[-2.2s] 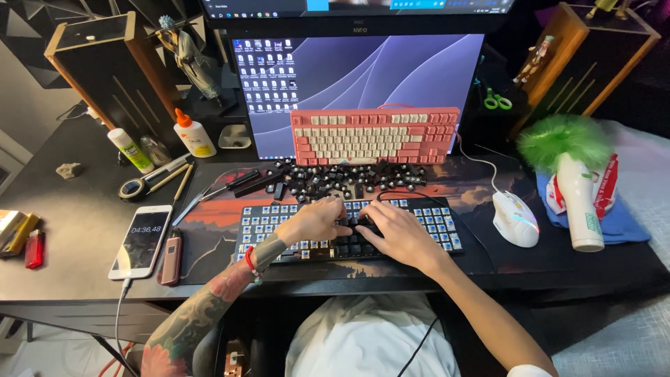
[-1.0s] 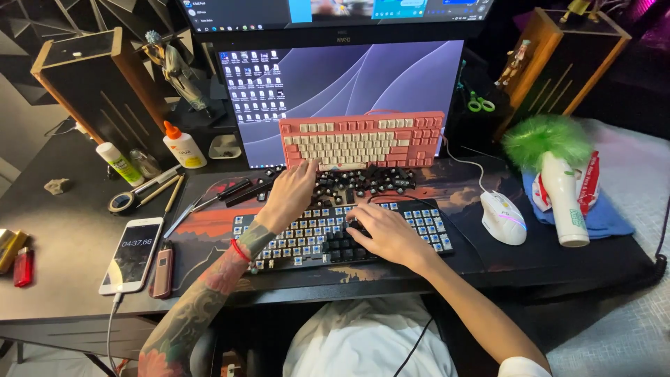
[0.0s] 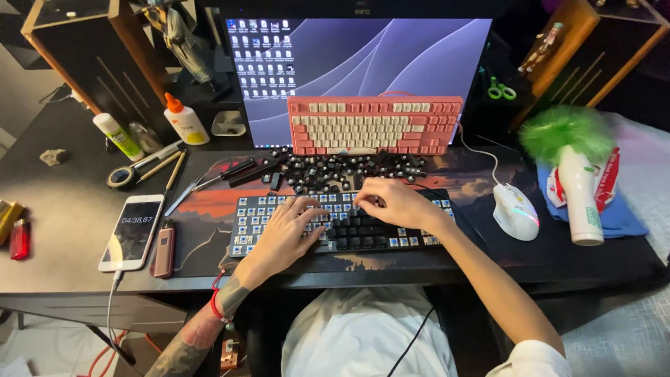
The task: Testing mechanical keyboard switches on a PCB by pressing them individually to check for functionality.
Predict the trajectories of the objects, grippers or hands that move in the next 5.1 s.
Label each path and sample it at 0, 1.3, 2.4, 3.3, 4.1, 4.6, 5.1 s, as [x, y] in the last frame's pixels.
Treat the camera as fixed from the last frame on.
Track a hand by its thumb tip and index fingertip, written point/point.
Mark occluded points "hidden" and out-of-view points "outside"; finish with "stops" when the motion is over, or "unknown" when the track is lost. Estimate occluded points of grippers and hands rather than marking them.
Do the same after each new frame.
left hand: [322, 228]/[326, 215] [331, 241]/[324, 223] [333, 241]/[315, 218] [325, 240]/[319, 214] [297, 224]/[313, 213] [298, 223]/[314, 218] [303, 222]/[317, 220]
right hand: [359, 203]/[361, 210] [328, 227]/[345, 221] [313, 219]/[329, 218] [324, 176]/[329, 176] [315, 233]/[332, 226] [316, 233]/[328, 226] [334, 188]/[337, 184]

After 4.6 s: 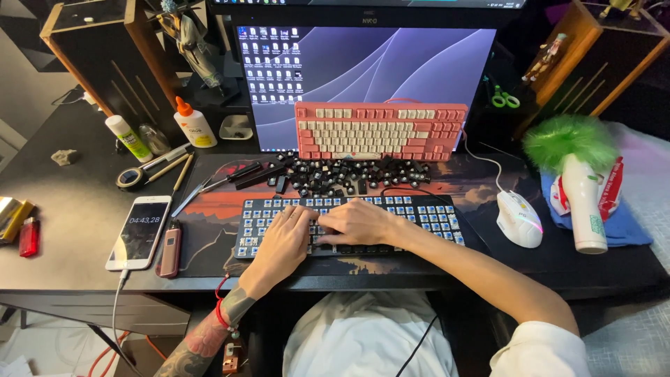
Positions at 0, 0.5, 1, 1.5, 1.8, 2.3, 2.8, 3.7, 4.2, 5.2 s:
left hand: [302, 226]/[318, 221] [307, 225]/[321, 223] [306, 228]/[320, 222] [306, 229]/[321, 222] [307, 229]/[321, 223] [306, 230]/[320, 223] [307, 229]/[321, 222] [307, 229]/[319, 224] [319, 219]/[324, 215] [325, 164]/[327, 143]
right hand: [319, 237]/[332, 229] [338, 192]/[341, 189] [333, 235]/[345, 231] [326, 236]/[344, 231] [324, 228]/[341, 222] [336, 252]/[344, 244] [330, 255]/[341, 241] [351, 180]/[357, 179] [370, 160]/[362, 135] [359, 168]/[354, 157]

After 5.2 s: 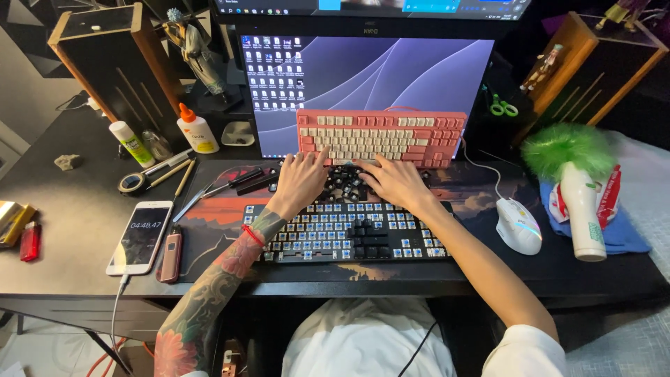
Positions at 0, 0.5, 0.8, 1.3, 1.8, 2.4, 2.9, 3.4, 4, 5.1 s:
black keycap: hidden hidden hidden hidden hidden hidden [354, 222] [346, 219] [338, 205] hidden
left hand: [326, 170]/[327, 149] [325, 171]/[328, 147] [324, 172]/[328, 148] [324, 174]/[328, 148] [337, 177]/[345, 155] [343, 200]/[343, 189] [351, 253]/[346, 229] [354, 253]/[343, 230] [353, 252]/[343, 230] [355, 254]/[336, 230]
right hand: [359, 174]/[354, 163] [362, 173]/[357, 159] [363, 175]/[360, 166] [366, 164]/[361, 145] [368, 172]/[364, 163] [398, 170]/[406, 154] [353, 220]/[357, 219] [342, 222]/[354, 221] [336, 214]/[351, 211] [330, 233]/[346, 227]

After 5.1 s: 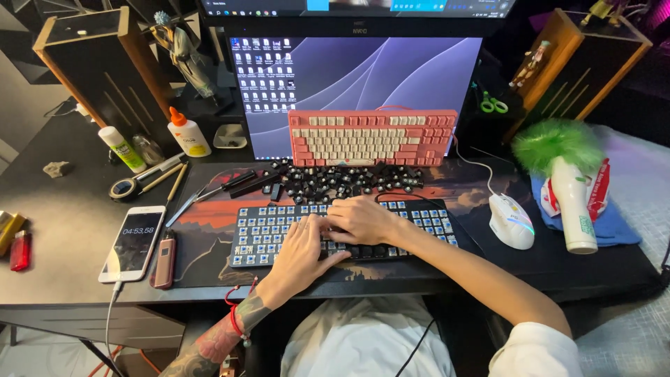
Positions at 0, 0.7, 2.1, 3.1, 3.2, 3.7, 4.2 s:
left hand: [349, 254]/[330, 231] [348, 253]/[327, 216] [347, 251]/[331, 223] stops
right hand: [325, 235]/[340, 227] [329, 206]/[345, 202] [339, 220]/[358, 220] [344, 232]/[358, 231] [341, 233]/[354, 231] [334, 231]/[346, 226] [342, 230]/[350, 225]

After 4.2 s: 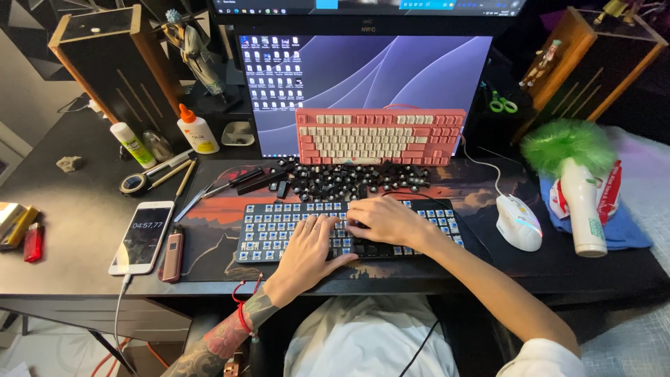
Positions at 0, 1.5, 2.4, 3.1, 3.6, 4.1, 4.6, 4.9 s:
left hand: [356, 254]/[339, 222] [356, 255]/[337, 226] [360, 270]/[336, 225] [356, 260]/[338, 225] stops
right hand: [348, 228]/[356, 223] [338, 237]/[354, 233] [346, 257]/[355, 246] [361, 258]/[364, 247] [366, 215]/[365, 219] [378, 234]/[371, 225] [354, 229]/[369, 224] [354, 223]/[368, 226]

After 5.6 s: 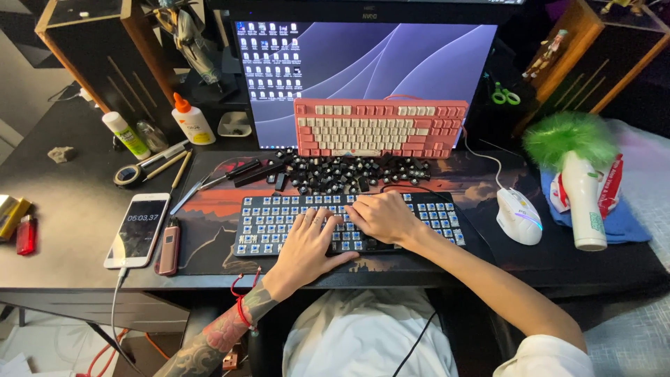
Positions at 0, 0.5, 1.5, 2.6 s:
black keycap: [349, 210] [351, 211] [360, 184] hidden
right hand: [346, 209]/[363, 217] [348, 213]/[366, 221] [357, 189]/[383, 200] [346, 222]/[369, 227]

